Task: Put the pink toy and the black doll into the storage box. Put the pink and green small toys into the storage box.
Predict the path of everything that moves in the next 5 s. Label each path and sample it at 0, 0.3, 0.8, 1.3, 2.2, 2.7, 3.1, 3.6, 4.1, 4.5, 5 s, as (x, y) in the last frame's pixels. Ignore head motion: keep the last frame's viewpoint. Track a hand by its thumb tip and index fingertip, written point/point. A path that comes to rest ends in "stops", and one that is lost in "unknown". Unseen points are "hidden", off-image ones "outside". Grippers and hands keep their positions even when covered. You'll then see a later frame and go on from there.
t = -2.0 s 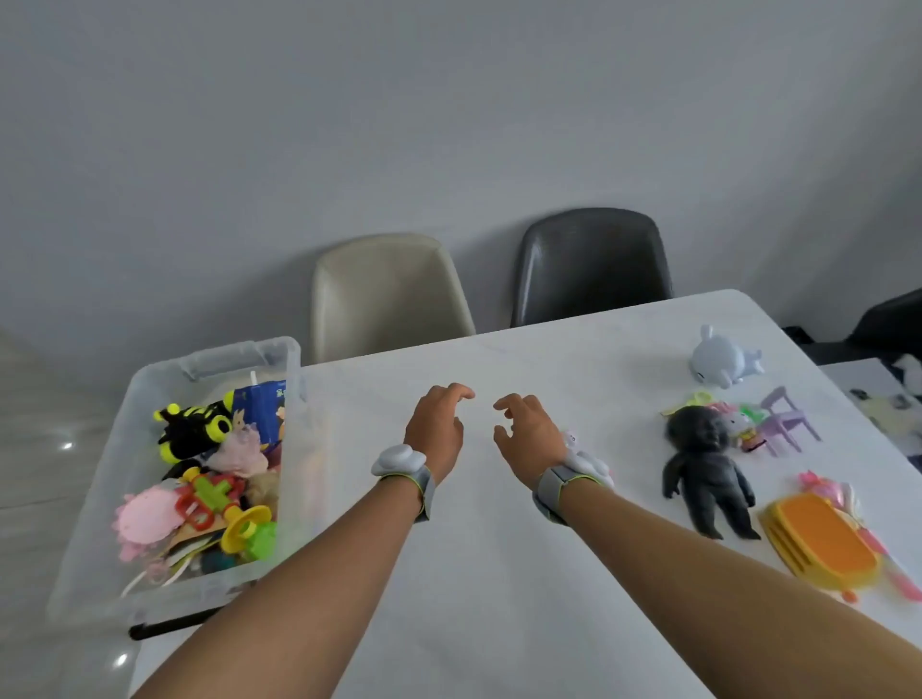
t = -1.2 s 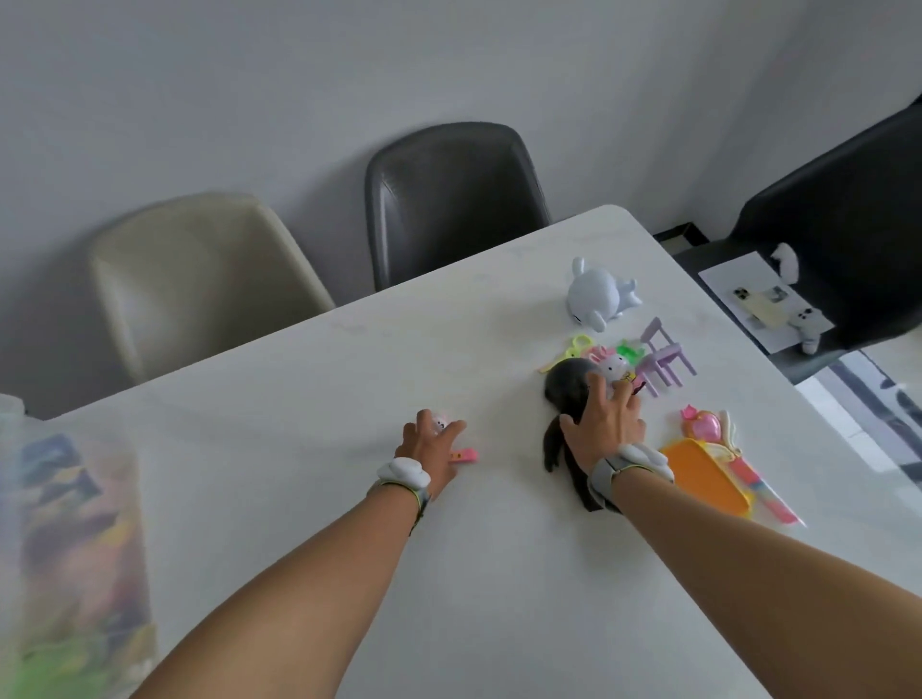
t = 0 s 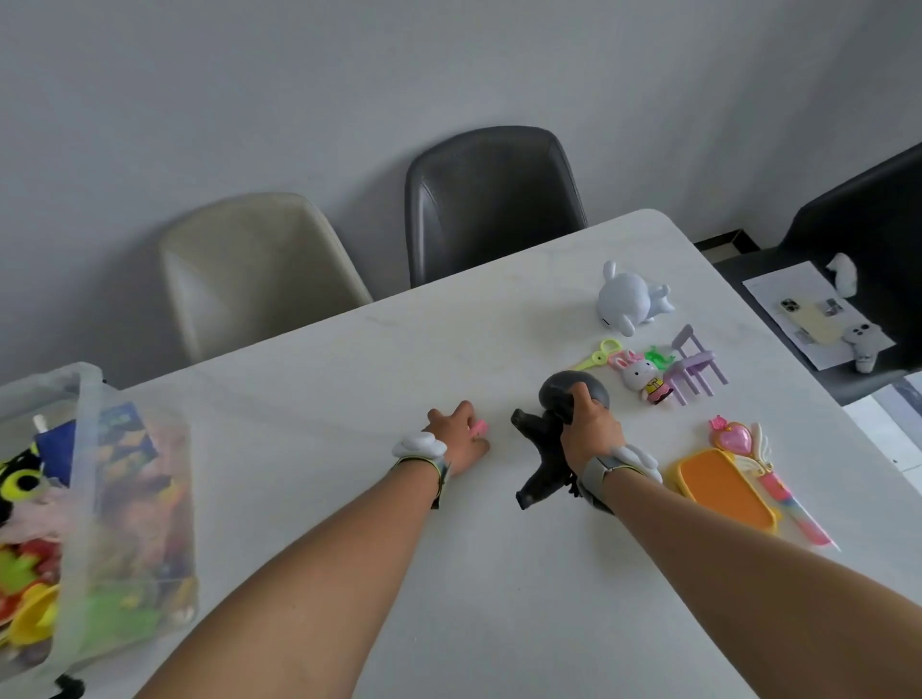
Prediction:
black doll: (559, 435) (509, 426) (319, 417) outside (16, 547) (34, 540) stops
small pink toy: (477, 428) (427, 416) (241, 415) outside outside outside stops
pink and white rabbit figure with lime plastic piece: (641, 376) (641, 376) (641, 376) (641, 376) (641, 376) (641, 376) (641, 376) (641, 376) (641, 376) (641, 376) (620, 391)
purple toy chair with small green toy: (690, 365) (690, 365) (690, 365) (690, 365) (690, 365) (690, 365) (690, 365) (690, 365) (690, 365) (676, 348) (651, 351)
left hand: (479, 442)/(470, 436) (428, 436)/(417, 428) (233, 435)/(218, 429) outside outside (54, 470)/(57, 442) (245, 444)/(248, 415) (478, 389)/(479, 364) (634, 398)/(609, 365) (635, 392)/(656, 354) (617, 393)/(619, 372)
right hand: (577, 428)/(569, 404) (531, 414)/(515, 389) (338, 387)/(328, 374) (22, 451)/outside outside (78, 457)/(91, 430) (272, 423)/(278, 399) (508, 377)/(510, 357) (673, 385)/(675, 362) (669, 350)/(670, 340) (665, 367)/(662, 359)

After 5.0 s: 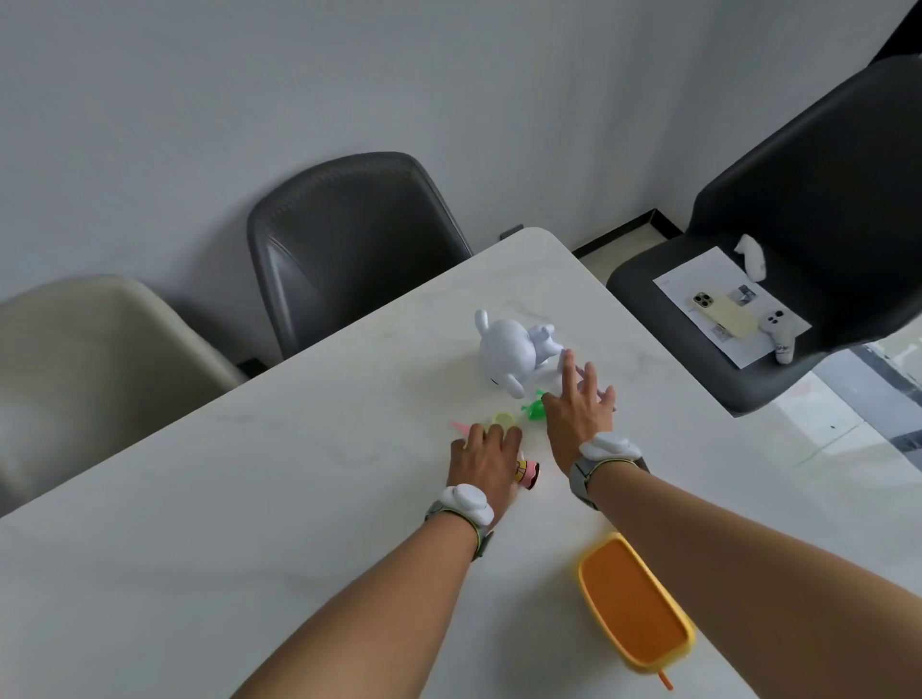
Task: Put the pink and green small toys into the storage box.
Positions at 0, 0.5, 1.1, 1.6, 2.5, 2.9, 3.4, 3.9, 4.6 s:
pink and white rabbit figure with lime plastic piece: (516, 467) (498, 459) (478, 467) (379, 470) outside outside outside outside outside
purple toy chair with small green toy: (553, 399) (559, 394) (558, 424) (452, 436) outside outside outside outside outside
left hand: (507, 477)/(509, 447) (476, 463)/(488, 429) (473, 482)/(466, 453) (369, 508)/(359, 462) outside outside outside outside outside
right hand: (561, 431)/(557, 421) (548, 427)/(540, 415) (549, 453)/(535, 439) (472, 472)/(464, 464) outside outside outside outside outside

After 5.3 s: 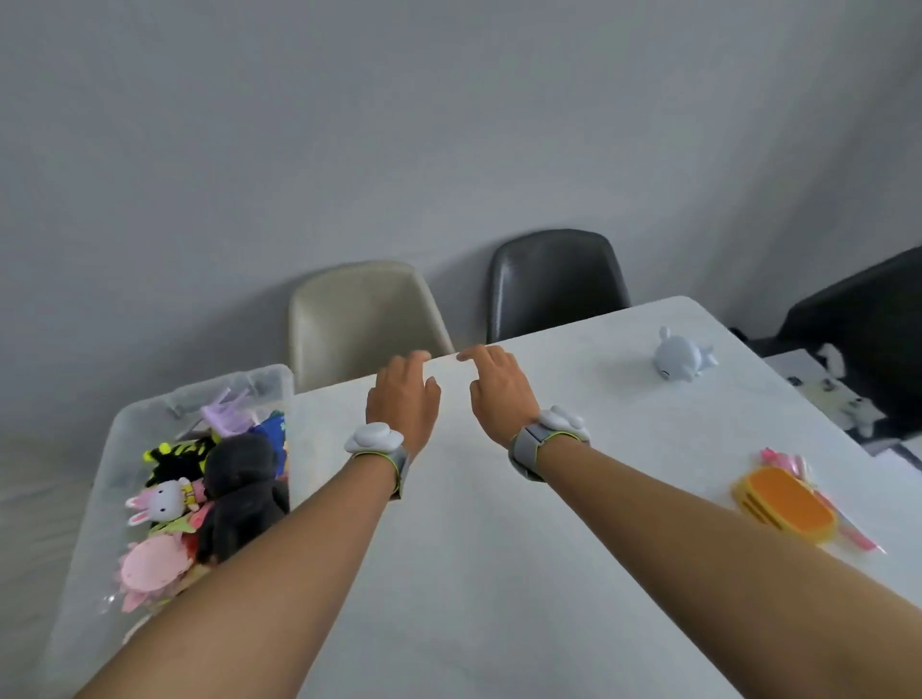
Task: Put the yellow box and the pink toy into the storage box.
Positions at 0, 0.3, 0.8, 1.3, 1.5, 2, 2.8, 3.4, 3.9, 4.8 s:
yellow-orange box: (785, 504) (785, 504) (785, 504) (785, 504) (811, 506) (774, 503) (688, 426) (566, 377) (374, 380) (161, 512)
pink winged wand: (811, 487) (811, 487) (811, 487) (811, 487) (801, 473) (779, 472) (756, 433) (637, 369) (444, 364) (180, 507)
left hand: (427, 381)/(424, 360) (561, 378)/(557, 357) (745, 455)/(738, 409) (782, 505)/(814, 459) (774, 515)/(826, 477) (762, 512)/(769, 476) (707, 448)/(670, 410) (600, 403)/(547, 369) (406, 401)/(343, 384) (153, 486)/(86, 515)
right hand: (483, 381)/(463, 358) (618, 388)/(602, 360) (792, 430)/(774, 397) (853, 483)/(841, 455) (846, 492)/(836, 466) (816, 487)/(814, 475) (762, 448)/(781, 409) (637, 396)/(660, 338) (442, 399)/(453, 332) (182, 514)/(192, 465)

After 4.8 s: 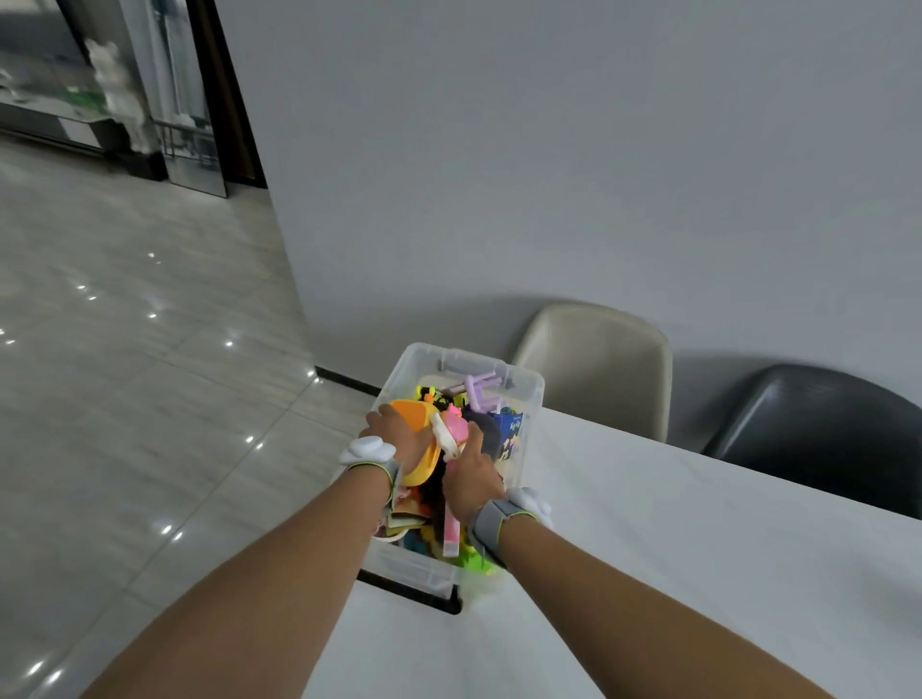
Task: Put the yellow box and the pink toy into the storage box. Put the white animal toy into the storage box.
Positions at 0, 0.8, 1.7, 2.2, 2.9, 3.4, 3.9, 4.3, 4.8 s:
yellow-orange box: (415, 440) (402, 454) stops
pink winged wand: (452, 454) (462, 477) stops
white animal toy: outside outside outside outside outside outside outside outside (870, 559)
left hand: (435, 422)/(383, 413) (501, 406)/(494, 380) (896, 521)/(891, 483) outside outside outside/(896, 650) outside/(900, 649) (889, 692)/(866, 634) (806, 606)/(795, 565)
right hand: (457, 463)/(475, 427) (526, 453)/(529, 429) (921, 547)/outside outside outside outside outside outside (881, 595)/(899, 537)

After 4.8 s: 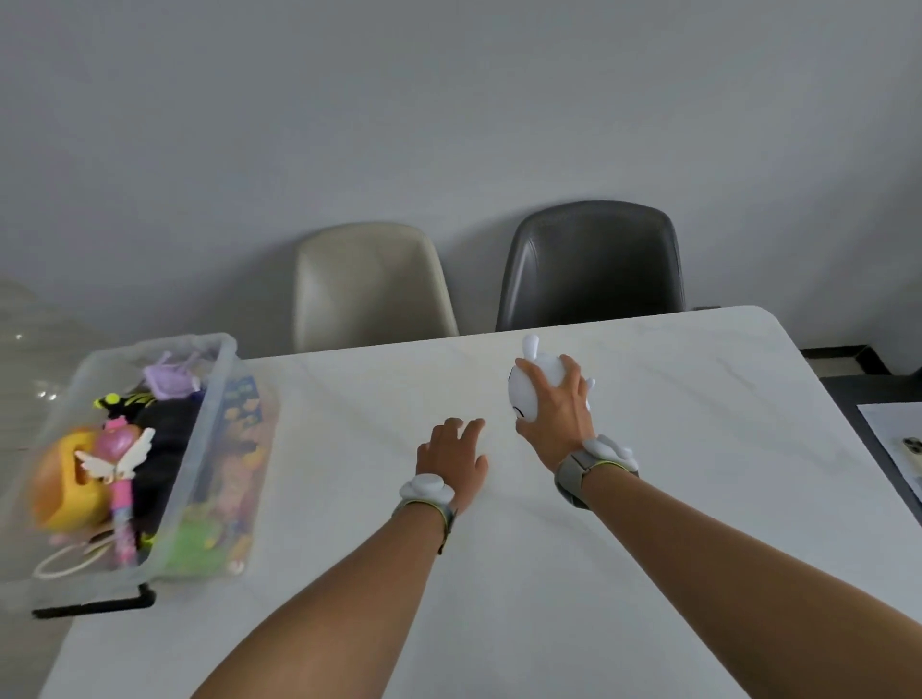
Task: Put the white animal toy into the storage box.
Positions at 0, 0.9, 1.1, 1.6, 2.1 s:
white animal toy: (540, 385) (213, 388) (134, 391) (141, 366) (176, 385)
left hand: (479, 453)/(477, 418) (163, 505)/(160, 461) (158, 531)/(161, 490) (111, 509)/(122, 503) (114, 512)/(122, 502)
right hand: (520, 420)/(523, 362) (163, 448)/(137, 384) (72, 454)/(48, 382) (80, 416)/(86, 354) (91, 433)/(146, 369)

